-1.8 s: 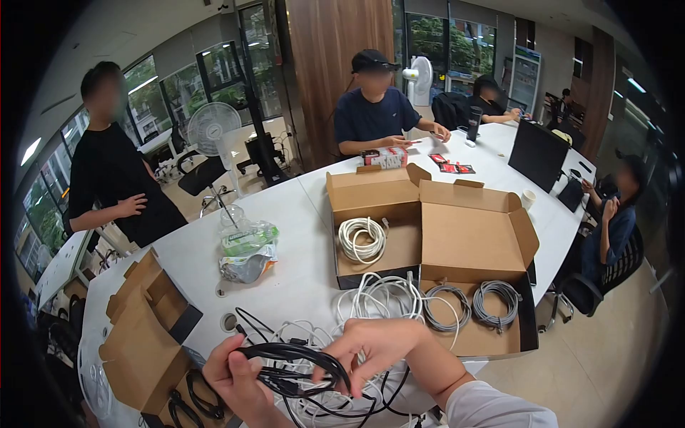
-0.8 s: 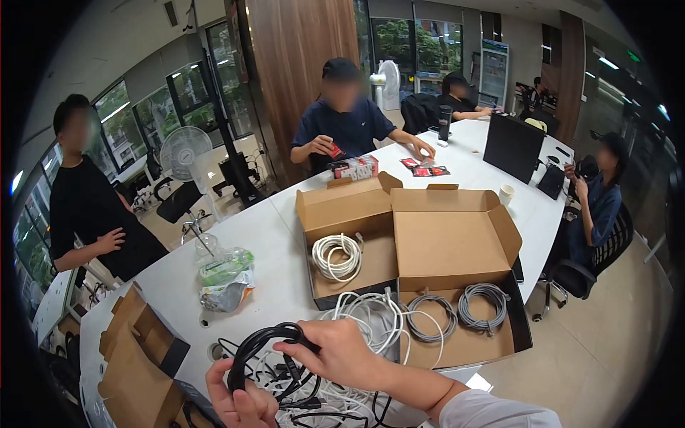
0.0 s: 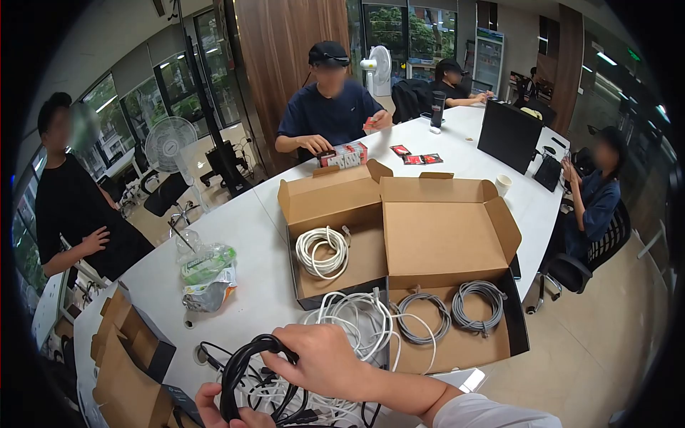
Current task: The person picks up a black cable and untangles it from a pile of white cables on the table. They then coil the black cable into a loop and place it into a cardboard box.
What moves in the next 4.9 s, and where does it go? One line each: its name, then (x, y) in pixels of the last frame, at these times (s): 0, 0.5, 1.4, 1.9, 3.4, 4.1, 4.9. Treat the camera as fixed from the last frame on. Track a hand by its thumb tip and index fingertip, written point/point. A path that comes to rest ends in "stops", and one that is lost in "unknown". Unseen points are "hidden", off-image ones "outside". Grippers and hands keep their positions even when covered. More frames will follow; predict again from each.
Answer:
coiled black cable: (262, 378) (247, 393) (262, 387) (257, 366) (250, 361) (236, 369) (221, 354)
left hand: (232, 420)/(211, 380) (205, 427)/(189, 394) outside/(200, 387) (229, 426)/(232, 386) (267, 419)/(230, 374) outside/(235, 403) (211, 366)/(202, 364)
right hand: (269, 353)/(281, 346) (269, 373)/(256, 354) (278, 363)/(279, 337) (287, 349)/(288, 326) (278, 336)/(284, 337) (266, 346)/(269, 347) (256, 359)/(266, 352)

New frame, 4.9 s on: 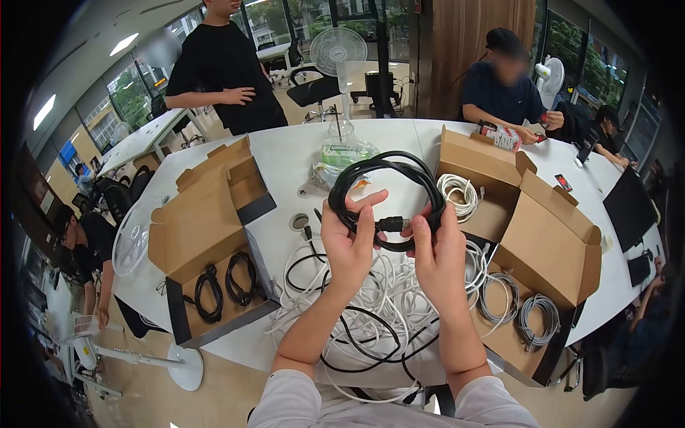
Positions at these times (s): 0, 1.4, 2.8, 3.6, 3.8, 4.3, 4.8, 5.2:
coiled black cable: (385, 201) (415, 205) (405, 215) (400, 217) (400, 217) (407, 216) (406, 218) (413, 214)
left hand: (366, 207)/(356, 203) (400, 252)/(369, 223) (380, 273)/(375, 239) (370, 303)/(368, 237) (403, 305)/(393, 257) (416, 275)/(395, 267) (417, 272)/(402, 265) (410, 269)/(403, 254)
right hand: (415, 218)/(423, 219) (444, 218)/(449, 220) (442, 220)/(445, 221) (442, 226)/(448, 223) (434, 228)/(438, 224) (438, 222)/(442, 219) stops

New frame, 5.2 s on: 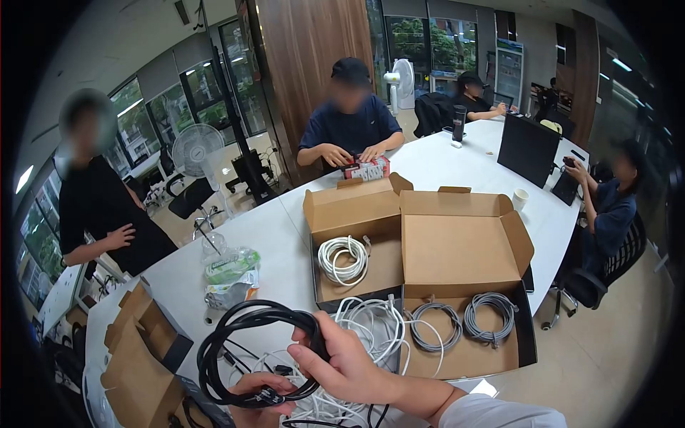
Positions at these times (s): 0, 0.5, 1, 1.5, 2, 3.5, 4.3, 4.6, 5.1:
coiled black cable: (262, 353) (239, 341) outside outside hidden (157, 327) (160, 322) (173, 318) (180, 324)
left hand: (285, 402)/(279, 385) (249, 378)/(237, 366) outside unknown
right hand: (293, 350)/(299, 341) (289, 369)/(278, 324) (316, 392)/(301, 354) outside outside outside stops

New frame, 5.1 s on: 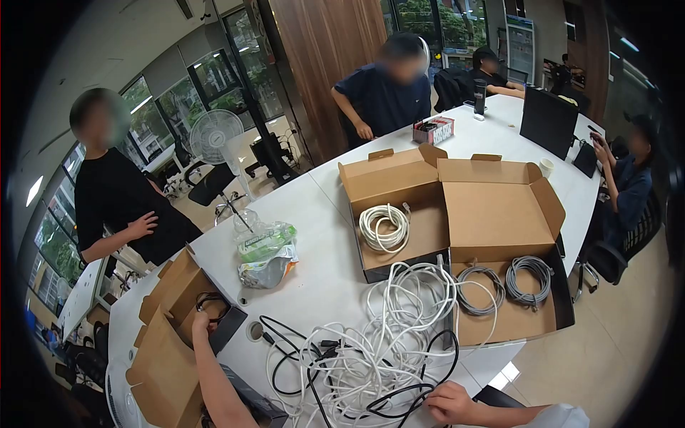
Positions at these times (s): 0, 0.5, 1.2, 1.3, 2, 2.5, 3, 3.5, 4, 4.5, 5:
long black cable: (396, 398) (396, 398) (396, 398) (396, 398) (396, 398) (378, 397) outside (363, 386) (360, 331) (370, 358) (418, 379)
left hand: (203, 308)/(205, 312) (211, 313)/(198, 314) (224, 307)/(207, 308) (227, 308)/(215, 308) (218, 314)/(208, 300) (326, 412)/(313, 389) (130, 380)/(118, 350) (179, 369)/(186, 362) (156, 372)/(161, 371) (278, 375)/(250, 347) (310, 381)/(319, 373)
right hand: (435, 406)/(432, 404) (431, 404)/(425, 402) (429, 405)/(423, 404) (429, 405)/(423, 404) (445, 401)/(441, 403) outside/(395, 416) outside (464, 354)/(476, 345) (480, 269)/(487, 264) (418, 355)/(424, 344) (433, 368)/(447, 357)

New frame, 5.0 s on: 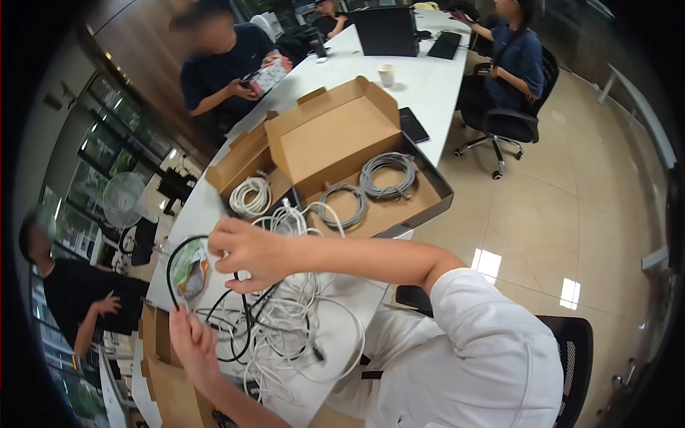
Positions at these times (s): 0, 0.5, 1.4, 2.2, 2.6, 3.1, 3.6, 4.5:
long black cable: (227, 289) (251, 212) (136, 272) (144, 314) (144, 326) (123, 320) (124, 323) (208, 339)
left hand: (177, 314)/(183, 308) (241, 346)/(239, 351) (142, 375)/(156, 371) (154, 355)/(169, 350) (155, 365)/(168, 364) (145, 401)/(151, 395) (122, 405)/(125, 402) (220, 361)/(206, 342)
right hand: (235, 278)/(231, 265) (258, 156)/(259, 160) (190, 177)/(185, 169) (200, 365)/(197, 353) (231, 382)/(227, 360) (225, 256)/(223, 267) (236, 323)/(237, 319) (224, 316)/(231, 319)

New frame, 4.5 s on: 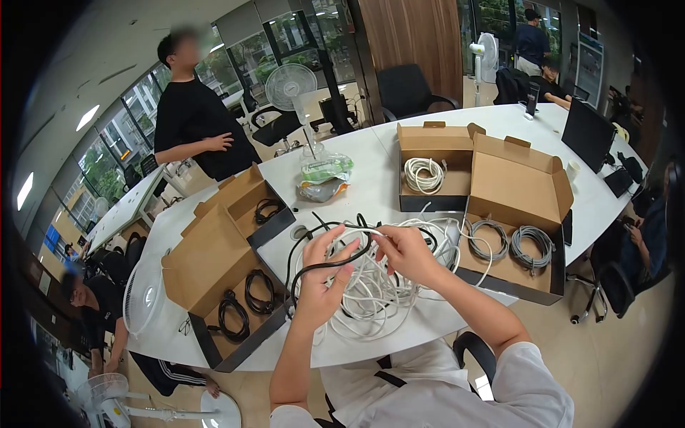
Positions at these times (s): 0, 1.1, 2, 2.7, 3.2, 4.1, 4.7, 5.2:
long black cable: (359, 244) (302, 236) (311, 204) (319, 213) (330, 202) (314, 203) (312, 227) (309, 222)
left hand: (354, 269)/(355, 245) (255, 210)/(268, 194) (258, 195)/(282, 179) (278, 201)/(289, 195) (307, 209)/(311, 182) (295, 202)/(317, 200) (305, 230)/(286, 208) (287, 214)/(291, 220)
right hand: (378, 239)/(377, 246) (343, 261)/(338, 231) (338, 200)/(340, 187) (355, 177)/(350, 170) (351, 177)/(338, 180) (329, 202)/(319, 178) (323, 225)/(326, 217) (338, 233)/(339, 203)

